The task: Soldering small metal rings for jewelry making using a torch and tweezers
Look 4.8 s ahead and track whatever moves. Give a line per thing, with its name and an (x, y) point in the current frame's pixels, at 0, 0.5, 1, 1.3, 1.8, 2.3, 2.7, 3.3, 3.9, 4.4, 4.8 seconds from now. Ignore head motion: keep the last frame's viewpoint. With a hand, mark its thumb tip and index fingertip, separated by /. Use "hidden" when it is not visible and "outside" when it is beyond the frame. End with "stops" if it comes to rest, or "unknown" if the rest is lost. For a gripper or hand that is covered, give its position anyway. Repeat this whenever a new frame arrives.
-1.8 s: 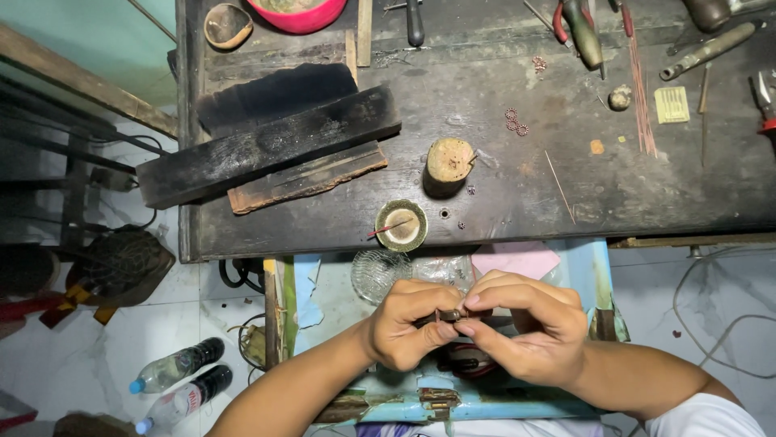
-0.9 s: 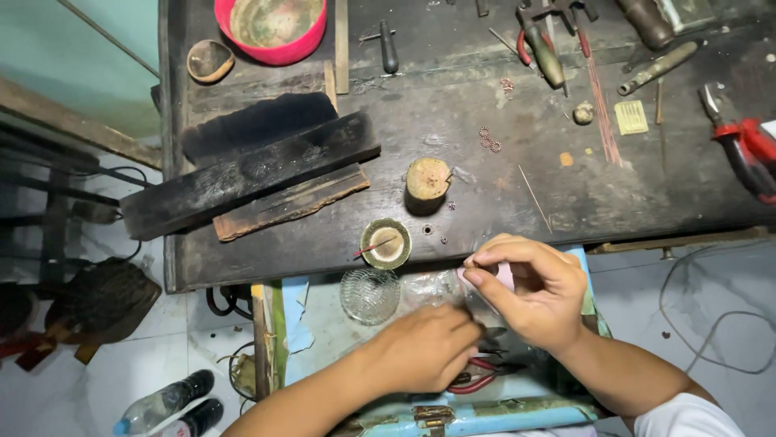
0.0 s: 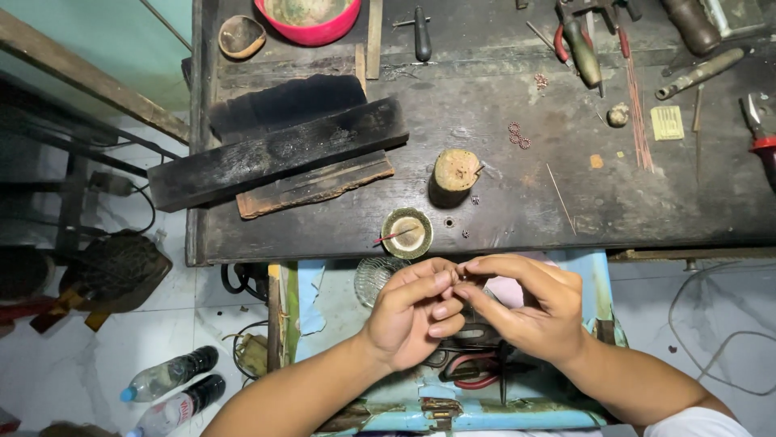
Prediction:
small copper beaded ring: (460, 273) (458, 274) (453, 274) (449, 275) (444, 275) (449, 281) (450, 284) (452, 290) (458, 300) stops
tiny metal flower piece: (466, 234) (466, 234) (466, 234) (467, 232) (452, 275) (454, 280) (454, 283) (455, 289) (459, 300) stops
left hand: (449, 279)/(454, 280) (448, 277)/(453, 280) (435, 266)/(433, 273) (434, 261)/(430, 271) (442, 283)/(440, 288) (444, 284)/(443, 294) (444, 283)/(442, 293) (447, 287)/(444, 296) (450, 296)/(447, 301) stops
right hand: (458, 287)/(475, 268) (458, 286)/(474, 268) (497, 238)/(495, 224) (470, 243)/(463, 227) (456, 284)/(457, 266) (457, 287)/(461, 275) (455, 289)/(461, 279) (460, 291)/(465, 290) (473, 304)/(472, 304) (476, 308)/(472, 306) (479, 308)/(472, 307)

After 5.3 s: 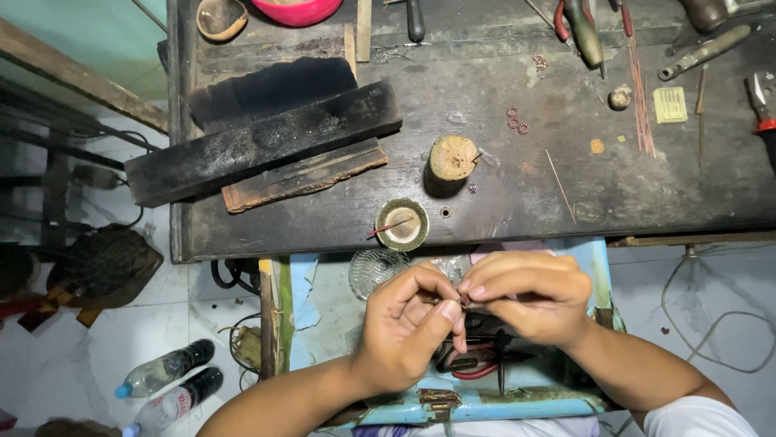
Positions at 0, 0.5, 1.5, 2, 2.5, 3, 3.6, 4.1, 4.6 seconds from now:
small copper beaded ring: (463, 301) (464, 299) (464, 300) (463, 299) (463, 300) (463, 298) (462, 295) (460, 291) (459, 284)
tiny metal flower piece: (464, 300) (465, 299) (465, 300) (464, 299) (464, 300) (465, 298) (464, 295) (461, 291) (460, 284)
left hand: (457, 305)/(452, 305) (459, 309)/(453, 295) (456, 311)/(453, 293) (456, 308)/(452, 293) (454, 307)/(453, 293) (454, 304)/(453, 290) (459, 306)/(452, 283) (453, 296)/(451, 289) (452, 290)/(455, 275)
right hand: (473, 299)/(477, 294) (467, 296)/(470, 292) (468, 297)/(469, 295) (467, 296)/(470, 293) (470, 297)/(471, 295) (470, 297)/(471, 290) (469, 295)/(472, 287) (467, 293)/(467, 287) (471, 284)/(468, 279)

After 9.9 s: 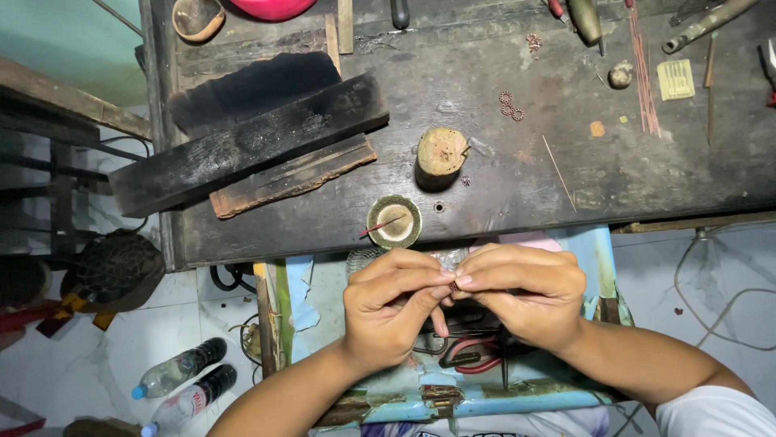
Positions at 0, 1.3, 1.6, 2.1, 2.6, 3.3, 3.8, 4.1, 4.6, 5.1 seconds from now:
left hand: (443, 287)/(451, 280) (443, 288)/(450, 282) (442, 287)/(449, 280) (440, 286)/(445, 273) (443, 288)/(444, 276) (441, 288)/(433, 272) (441, 289)/(434, 272) (441, 289)/(433, 273) (440, 289)/(436, 275) (439, 287)/(441, 277)
right hand: (462, 289)/(464, 285) (463, 290)/(465, 286) (463, 287)/(465, 283) (460, 280)/(460, 273) (459, 282)/(458, 270) (457, 278)/(458, 268) (459, 278)/(462, 265) (459, 279)/(464, 266) (458, 283)/(457, 273) (457, 280)/(461, 265)

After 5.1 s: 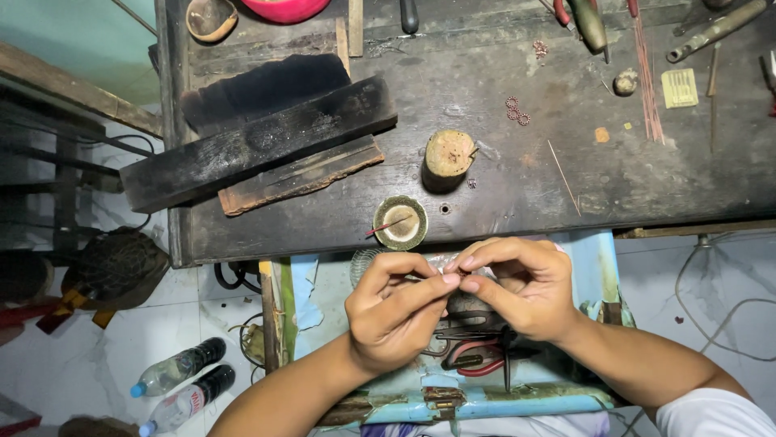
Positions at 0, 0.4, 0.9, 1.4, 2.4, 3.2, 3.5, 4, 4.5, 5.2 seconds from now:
small green ceramic bowl: (400, 222) (400, 222) (400, 222) (400, 222) (400, 222) (400, 222) (402, 221) (405, 196) (407, 194) (391, 218)
thin red-handled applicator stick: (388, 226) (388, 226) (388, 226) (388, 226) (380, 214) hidden hidden (440, 149) stops
small copper beaded ring: (460, 277) (458, 275) (458, 277) (456, 275) (469, 222) (485, 217) (493, 214) (498, 199) (498, 199) (480, 204)
tiny metal flower piece: (460, 277) (458, 275) (458, 277) (456, 275) (469, 222) (485, 217) (493, 214) (498, 199) (498, 199) (480, 204)
left hand: (445, 286)/(448, 275) (444, 281)/(443, 270) (444, 282)/(444, 267) (444, 277)/(440, 262) (368, 233)/(367, 223) (351, 230)/(369, 225) (429, 239)/(381, 195) (432, 209)/(391, 166) (435, 206)/(394, 166) (420, 235)/(380, 194)
right hand: (462, 280)/(467, 265) (458, 285)/(460, 267) (458, 288)/(462, 268) (456, 284)/(461, 267) (465, 233)/(467, 215) (485, 223)/(485, 204) (494, 222)/(495, 205) (502, 206)/(505, 190) (501, 205)/(503, 190) (482, 211)/(485, 196)

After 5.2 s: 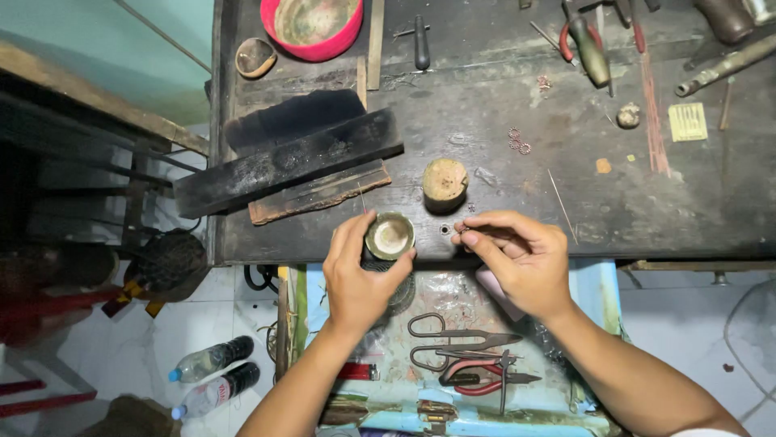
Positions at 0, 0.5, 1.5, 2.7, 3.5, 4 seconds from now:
thin red-handled applicator stick: (361, 200) (361, 200) (315, 220) (320, 217) (317, 223) (323, 222)
small copper beaded ring: (462, 229) (439, 240) (436, 255) (424, 254) stops
tiny metal flower piece: (462, 229) (439, 240) (436, 255) (424, 254) stops
left hand: (412, 254)/(376, 215) (404, 260)/(367, 224) (359, 247)/(361, 245) stops
right hand: (464, 236)/(466, 222) (443, 248)/(444, 233) (441, 263)/(441, 251) (429, 258)/(431, 253) (425, 259)/(426, 256) (425, 258)/(423, 254)

